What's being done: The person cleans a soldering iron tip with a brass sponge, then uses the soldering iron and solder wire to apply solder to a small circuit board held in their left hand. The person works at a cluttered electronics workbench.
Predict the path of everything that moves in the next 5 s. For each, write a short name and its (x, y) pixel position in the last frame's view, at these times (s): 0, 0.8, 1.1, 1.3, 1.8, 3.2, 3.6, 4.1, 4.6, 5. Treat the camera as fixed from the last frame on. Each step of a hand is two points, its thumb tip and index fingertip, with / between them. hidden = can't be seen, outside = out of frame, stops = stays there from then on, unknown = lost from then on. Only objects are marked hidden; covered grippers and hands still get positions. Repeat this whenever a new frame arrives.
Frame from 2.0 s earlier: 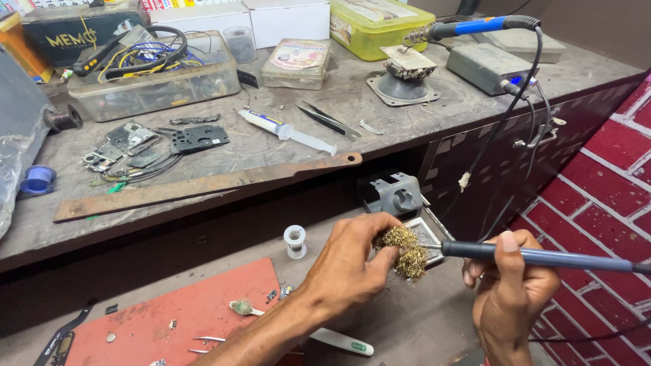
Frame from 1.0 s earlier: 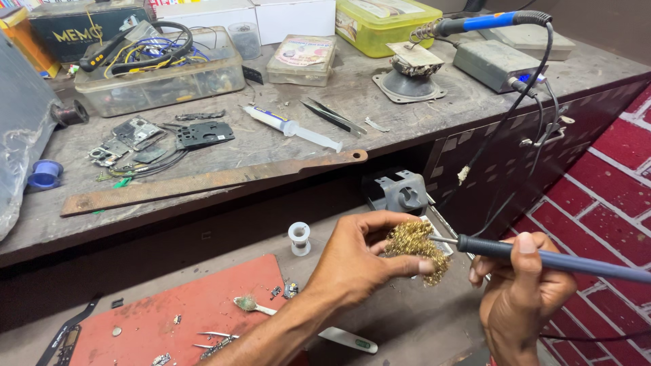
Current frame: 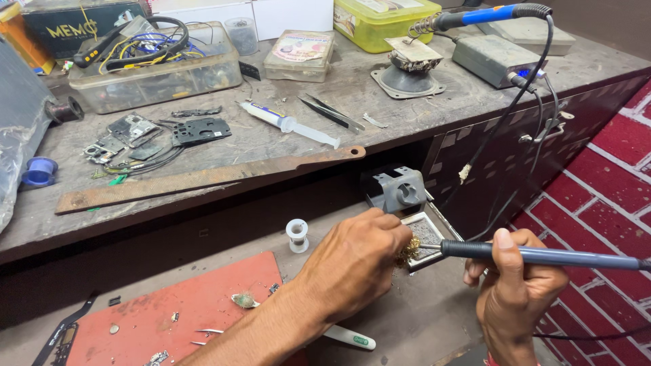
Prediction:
brass wool sponge: (409, 250) (389, 242) (383, 239) (386, 238) (395, 241) (435, 243) (409, 229) (393, 225) (421, 238) (406, 229)
left hand: (385, 249)/(395, 250) (388, 246)/(389, 221) (376, 236)/(391, 218) (382, 233)/(389, 220) (411, 270)/(406, 221) (417, 260)/(430, 238) (394, 248)/(407, 230) (375, 244)/(386, 230) (405, 259)/(416, 240) (387, 244)/(404, 225)
right hand: (505, 233)/(490, 261) (513, 237)/(494, 260) (522, 238)/(496, 263) (521, 238)/(495, 261) (504, 233)/(489, 256) (500, 231)/(486, 258) (501, 230)/(487, 251) (509, 231)/(489, 261) stops

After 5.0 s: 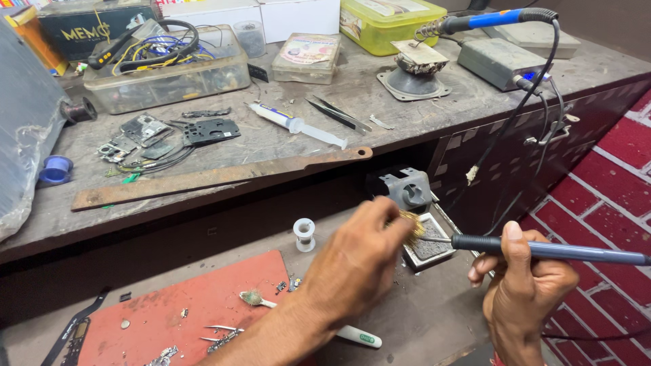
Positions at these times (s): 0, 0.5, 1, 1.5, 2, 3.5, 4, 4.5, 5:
blue-grey soldering iron: (539, 250) (534, 252) (544, 253) (564, 259) (564, 257) (508, 250) (497, 250) (511, 250) (502, 248)
brass wool sponge: (412, 226) (398, 222) (404, 231) (411, 216) (420, 221) (413, 222) stops
left hand: (393, 241)/(410, 222) (378, 243)/(393, 224) (383, 242)/(394, 237) (408, 223)/(402, 200) (412, 233)/(410, 222) (399, 226)/(381, 192) (403, 222)/(391, 210) stops
right hand: (512, 228)/(495, 254) (509, 228)/(492, 254) (513, 228)/(495, 257) (539, 227)/(524, 256) (531, 227)/(518, 249) (456, 226)/(459, 225) (447, 229)/(451, 224) (465, 223)/(466, 231) (450, 232)/(452, 230)

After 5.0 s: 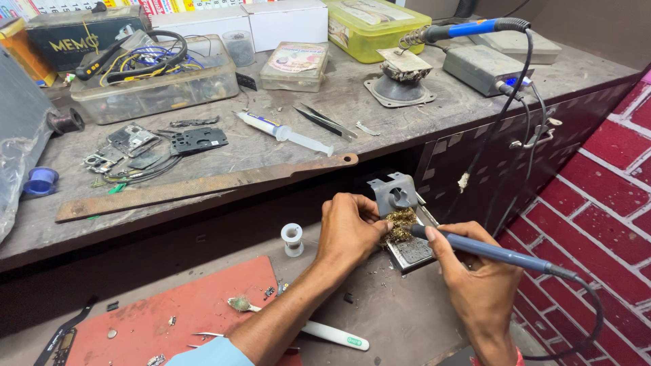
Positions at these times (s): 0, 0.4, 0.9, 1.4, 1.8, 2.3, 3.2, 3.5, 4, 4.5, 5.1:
blue-grey soldering iron: (483, 249) (482, 250) (463, 254) (506, 263) (482, 253) (495, 260) (510, 267) (499, 262) (452, 249) (502, 269) (460, 256)
right hand: (433, 234)/(435, 233) (433, 234)/(437, 228) (417, 238)/(421, 221) (462, 232)/(462, 232) (437, 229)/(441, 222) (444, 227)/(449, 227) (456, 232)/(460, 233) (448, 230)/(452, 230) (414, 230)/(420, 215) (451, 234)/(455, 235) (421, 234)/(427, 230)

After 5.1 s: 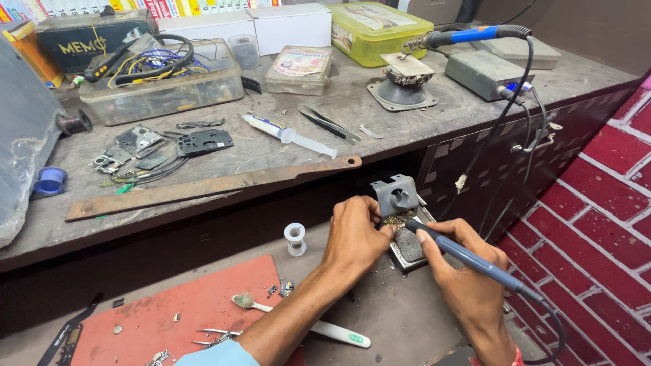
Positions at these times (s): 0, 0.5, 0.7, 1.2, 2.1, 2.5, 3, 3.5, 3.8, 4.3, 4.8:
blue-grey soldering iron: (463, 254) (505, 268) (503, 266) (508, 262) (509, 267) (508, 266) (529, 256) (530, 251) (516, 253) (467, 270) (444, 277)
left hand: (390, 226)/(380, 217) (394, 216)/(378, 211) (391, 217)/(376, 215) (401, 258)/(403, 246) (412, 265)/(398, 252) (395, 263)/(395, 253) (381, 229)/(391, 224) (366, 218)/(372, 207) (367, 219)/(361, 223) (286, 239)/(293, 233) (232, 266)/(240, 237)
right hand: (424, 233)/(430, 229) (456, 233)/(460, 235) (456, 233)/(462, 233) (460, 229)/(464, 229) (459, 229)/(464, 228) (460, 228)/(465, 227) (481, 225)/(474, 232) (497, 222)/(487, 237) (485, 226)/(477, 247) (423, 244)/(423, 248) (404, 259)/(400, 253)

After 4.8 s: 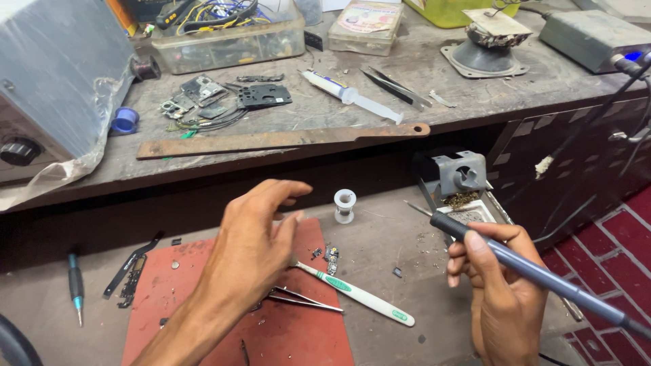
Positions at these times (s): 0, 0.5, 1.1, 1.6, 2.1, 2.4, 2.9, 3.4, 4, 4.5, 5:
blue-grey soldering iron: (521, 264) (524, 264) (529, 263) (533, 260) (529, 258) (528, 260) (523, 263) stops
white solder wire spool: (345, 206) (351, 208) (347, 210) (350, 214) (353, 218) (351, 218) stops
left hand: (293, 215)/(303, 188) (357, 218)/(360, 186) (354, 216)/(362, 194) (357, 220)/(365, 197) (359, 225)/(368, 202) (355, 225)/(365, 202) (354, 225)/(364, 202) (353, 226)/(364, 205) stops
right hand: (474, 238)/(469, 231) (480, 233)/(477, 247) (504, 231)/(490, 247) (524, 229)/(491, 250) (521, 229)/(490, 252) (517, 231)/(492, 252) (506, 234)/(487, 259) (506, 234)/(488, 259) (502, 234)/(486, 259) stops

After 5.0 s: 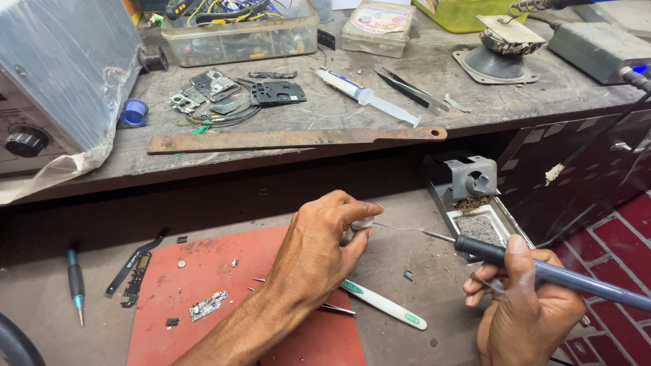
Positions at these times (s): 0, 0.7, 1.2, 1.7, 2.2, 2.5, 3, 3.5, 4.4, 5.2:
blue-grey soldering iron: (541, 270) (541, 270) (539, 270) (542, 271) (547, 272) (542, 272) (534, 274) (483, 280) (434, 298) (419, 303)
white solder wire spool: (360, 224) (360, 224) (361, 224) (348, 213) (349, 213) stops
left hand: (368, 231)/(379, 210) (366, 231)/(380, 209) (368, 230)/(380, 209) (352, 220)/(364, 199) (352, 223)/(367, 200) (352, 230)/(367, 198) (294, 251)/(295, 247) (267, 326)/(258, 290) (260, 316)/(253, 298) (259, 317)/(256, 280)
right hand: (517, 241)/(502, 263) (516, 241)/(505, 260) (516, 241)/(504, 263) (517, 242)/(505, 260) (515, 241)/(500, 262) (505, 240)/(492, 258) (500, 242)/(491, 259) (458, 255)/(450, 260) (398, 270)/(392, 289) (384, 276)/(376, 291)

